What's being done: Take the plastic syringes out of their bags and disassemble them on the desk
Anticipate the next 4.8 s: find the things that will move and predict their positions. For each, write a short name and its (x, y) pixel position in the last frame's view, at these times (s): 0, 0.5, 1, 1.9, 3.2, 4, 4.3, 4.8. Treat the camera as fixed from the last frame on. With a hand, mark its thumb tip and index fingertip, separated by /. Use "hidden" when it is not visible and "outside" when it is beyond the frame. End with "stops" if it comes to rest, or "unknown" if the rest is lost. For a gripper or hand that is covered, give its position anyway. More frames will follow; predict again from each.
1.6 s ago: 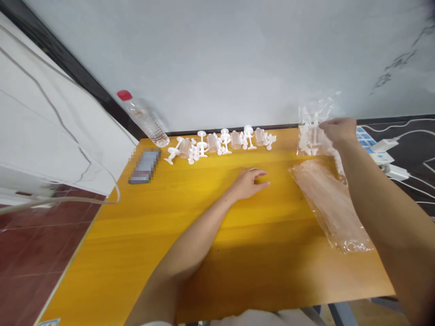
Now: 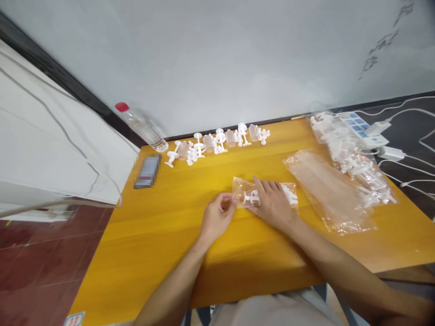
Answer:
clear plastic bag: (258, 194) (256, 196) (257, 197) (243, 186) (250, 224) stops
white syringe plunger: (250, 197) (248, 202) (248, 202) (199, 171) (231, 177) (224, 177) (223, 176) (229, 177)
clear syringe barrel: hidden hidden hidden (244, 184) (249, 175) (240, 171) (235, 168) (241, 173)
small white syringe cap: hidden hidden hidden hidden hidden (256, 167) (259, 158) (280, 121)
bunch of white nozzle tips: (291, 196) (286, 194) (283, 193) (263, 193) (270, 212) stops
left hand: (236, 201)/(231, 197) (234, 207)/(234, 210) (242, 205)/(240, 209) (170, 155)/(166, 163) (240, 176)/(236, 173) (233, 181)/(228, 171) (223, 169)/(226, 173) (227, 172)/(227, 173)
right hand: (246, 203)/(252, 175) (245, 210)/(252, 173) (243, 213)/(253, 173) (250, 206)/(257, 173) (261, 156)/(272, 177) (257, 161)/(261, 176) (259, 157)/(260, 161) (276, 121)/(279, 121)

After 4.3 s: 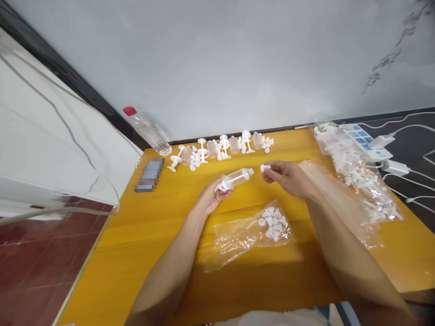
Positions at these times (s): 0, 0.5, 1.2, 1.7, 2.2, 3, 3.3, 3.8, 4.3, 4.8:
white syringe plunger: (226, 184) (232, 184) (223, 178) (235, 188) (256, 178) (283, 137) (280, 138) (275, 139) stops
clear syringe barrel: (239, 177) (245, 182) (245, 171) (280, 171) (307, 142) (292, 137) (288, 136) (284, 136) stops
small white syringe cap: (264, 168) (284, 131) (284, 133) (284, 133) (284, 133) hidden hidden hidden hidden hidden
left hand: (227, 177)/(230, 180) (231, 180)/(230, 181) (235, 184)/(229, 171) (226, 189)/(225, 179) (261, 178)/(251, 177) (276, 130)/(274, 133) (275, 132)/(273, 134) (273, 133)/(273, 131) (271, 123)/(270, 119) (210, 218)/(207, 226)
right hand: (265, 168)/(265, 171) (280, 130)/(283, 130) (265, 139)/(270, 153) (290, 171)/(293, 167) (304, 137)/(308, 138) unknown

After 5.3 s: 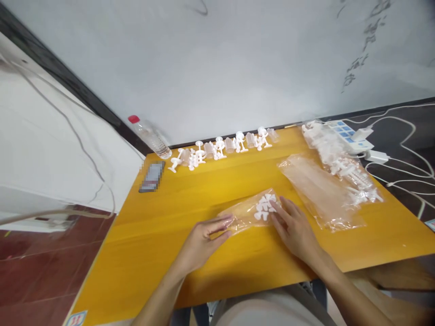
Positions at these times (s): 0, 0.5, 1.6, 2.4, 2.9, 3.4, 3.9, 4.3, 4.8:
clear plastic bag: (249, 211) (249, 210) (252, 183) (260, 180) (266, 176) (269, 169) (268, 173) (268, 171) (316, 185)
bunch of white nozzle tips: (265, 206) (260, 205) (242, 196) (247, 195) (255, 187) (251, 186) (253, 185) (249, 193) (247, 200)
left hand: (232, 232)/(235, 225) (230, 223)/(234, 216) (234, 212)/(237, 193) (243, 207)/(253, 191) (257, 197)/(265, 186) (254, 196)/(263, 187) (253, 198)/(261, 185) (253, 199)/(261, 191) (251, 201)/(257, 194)
right hand: (274, 217)/(269, 203) (277, 203)/(276, 194) (273, 164)/(268, 163) (265, 159)/(263, 159) (269, 157)/(267, 154) (283, 149)/(282, 147) (286, 154)/(284, 152) (290, 150)/(288, 146) (360, 192)/(366, 182)

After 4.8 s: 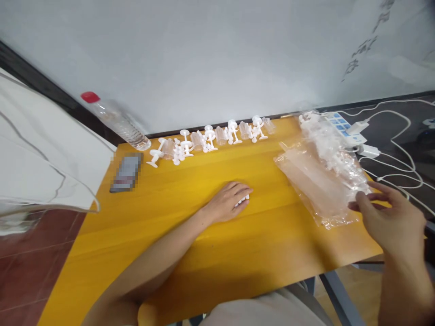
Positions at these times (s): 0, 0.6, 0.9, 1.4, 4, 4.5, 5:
clear plastic bag: (316, 184) (314, 190) stops
left hand: (247, 202)/(255, 194) (249, 203)/(255, 194) (250, 205)/(257, 193) (224, 206)/(226, 195) (234, 189)/(230, 192) (238, 173)/(235, 172) (282, 126)/(284, 124)

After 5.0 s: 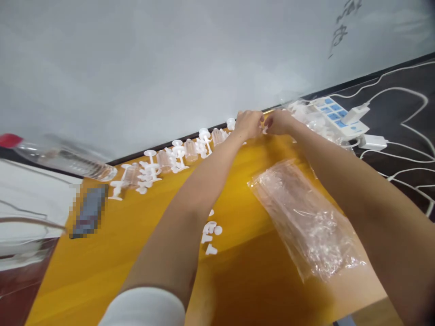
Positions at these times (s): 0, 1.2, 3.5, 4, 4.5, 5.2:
left hand: (260, 127)/(263, 124) (205, 208)/(207, 202) unknown
right hand: (268, 133)/(266, 129) (262, 133)/(263, 122) (217, 242)/(210, 235) (256, 155)/(254, 151) (268, 139)/(272, 141) (234, 214)/(240, 214)

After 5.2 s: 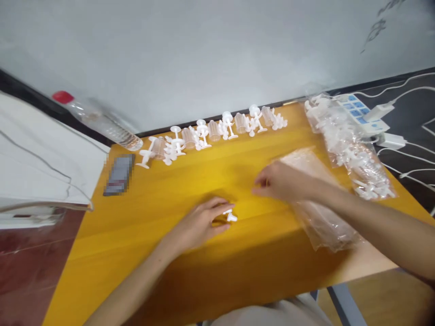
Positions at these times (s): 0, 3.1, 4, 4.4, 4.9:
clear bag with syringe and nozzles: (370, 181) hidden (236, 207) stops
left hand: (226, 224)/(235, 208) (193, 210)/(193, 197) (205, 227)/(206, 219) (214, 215)/(221, 203) (227, 222)/(228, 202)

